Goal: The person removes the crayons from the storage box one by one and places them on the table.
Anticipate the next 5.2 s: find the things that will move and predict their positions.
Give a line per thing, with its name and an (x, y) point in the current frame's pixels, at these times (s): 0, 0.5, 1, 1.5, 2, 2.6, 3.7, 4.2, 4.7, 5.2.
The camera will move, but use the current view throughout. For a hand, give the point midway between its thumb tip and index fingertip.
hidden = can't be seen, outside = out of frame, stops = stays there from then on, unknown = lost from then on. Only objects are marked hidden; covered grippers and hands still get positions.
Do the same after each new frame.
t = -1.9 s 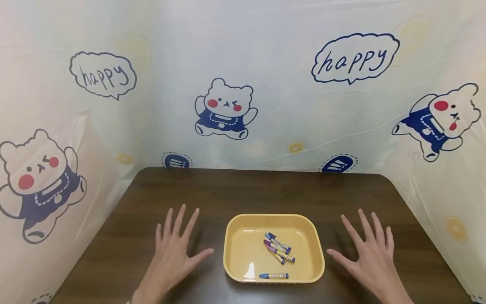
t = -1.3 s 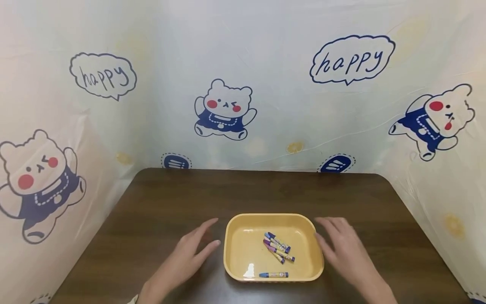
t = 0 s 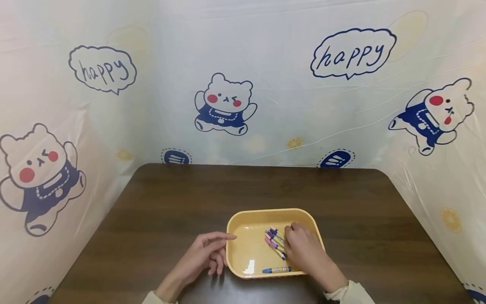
dark blue crayon: (279, 236) (283, 231) (287, 225) (309, 215) (337, 221) (334, 239) (333, 243) stops
right hand: (282, 241) (284, 240) (287, 228) (305, 219) (328, 225) (329, 245) (328, 235) (299, 236) (281, 232) (277, 233)

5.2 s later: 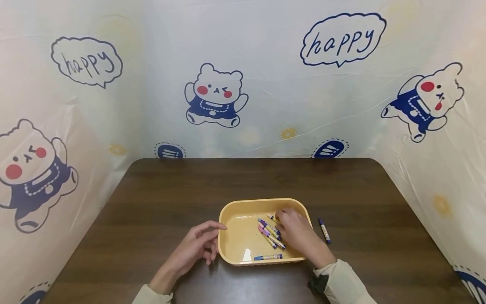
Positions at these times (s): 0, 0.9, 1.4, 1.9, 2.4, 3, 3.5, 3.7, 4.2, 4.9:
cream crayon: (276, 220) (273, 215) (298, 211) (326, 214) (329, 228) (328, 231) stops
right hand: (270, 224) (267, 218) (292, 214) (320, 216) (325, 230) (323, 232) (311, 220) (288, 226) (264, 259) (271, 254)

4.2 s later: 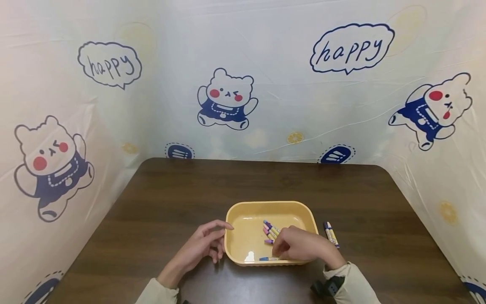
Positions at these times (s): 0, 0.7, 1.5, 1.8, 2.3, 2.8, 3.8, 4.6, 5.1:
blue crayon: (272, 258) (281, 253) (289, 217) (300, 219) (324, 224) (340, 232) (336, 233) stops
right hand: (269, 259) (277, 254) (282, 220) (293, 222) (317, 226) (333, 233) (331, 235) (330, 229) (315, 221)

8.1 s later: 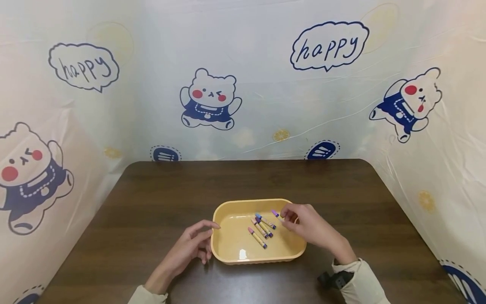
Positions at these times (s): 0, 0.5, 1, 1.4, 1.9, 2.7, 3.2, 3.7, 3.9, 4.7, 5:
lilac crayon: (283, 220) (312, 210) (329, 223) (327, 227) (323, 229) stops
pink crayon: (257, 238) (257, 238) (257, 238) (257, 238) (257, 238) (257, 238) (257, 238) (251, 238) (252, 238) (260, 225) (263, 221)
right hand: (275, 222) (306, 213) (324, 225) (323, 228) (326, 232) (286, 222) (246, 232) (244, 238) (244, 238) (251, 226) (254, 223)

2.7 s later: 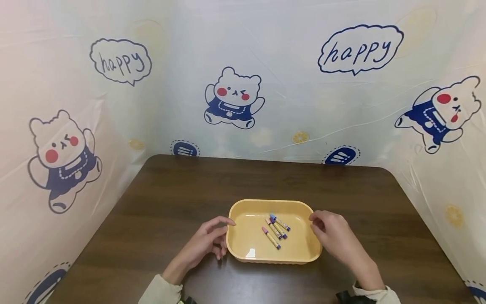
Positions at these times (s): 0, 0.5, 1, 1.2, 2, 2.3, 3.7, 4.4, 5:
pink crayon: (271, 238) (271, 238) (268, 238) (268, 238) (278, 225) (281, 221) (349, 224) (346, 233) (342, 235)
right hand: (304, 224) (263, 231) (260, 236) (260, 237) (269, 226) (272, 223) (342, 220) (339, 231) (336, 234)

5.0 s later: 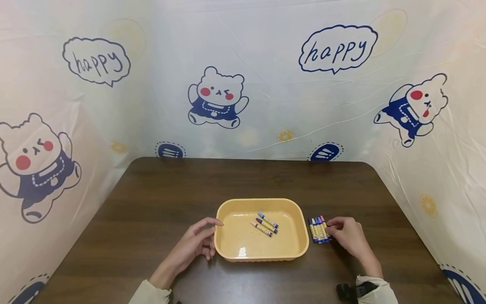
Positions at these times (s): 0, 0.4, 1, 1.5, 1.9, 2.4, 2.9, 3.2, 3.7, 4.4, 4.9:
light blue crayon: (268, 220) (268, 220) (268, 220) (268, 220) (268, 220) (266, 219) (267, 220) (269, 219) (272, 213) (278, 211) (303, 210)
right hand: (321, 228) (323, 224) (300, 206) (273, 203) (264, 211) (262, 222) (261, 223) (261, 222) (265, 217) (270, 212) (295, 210)

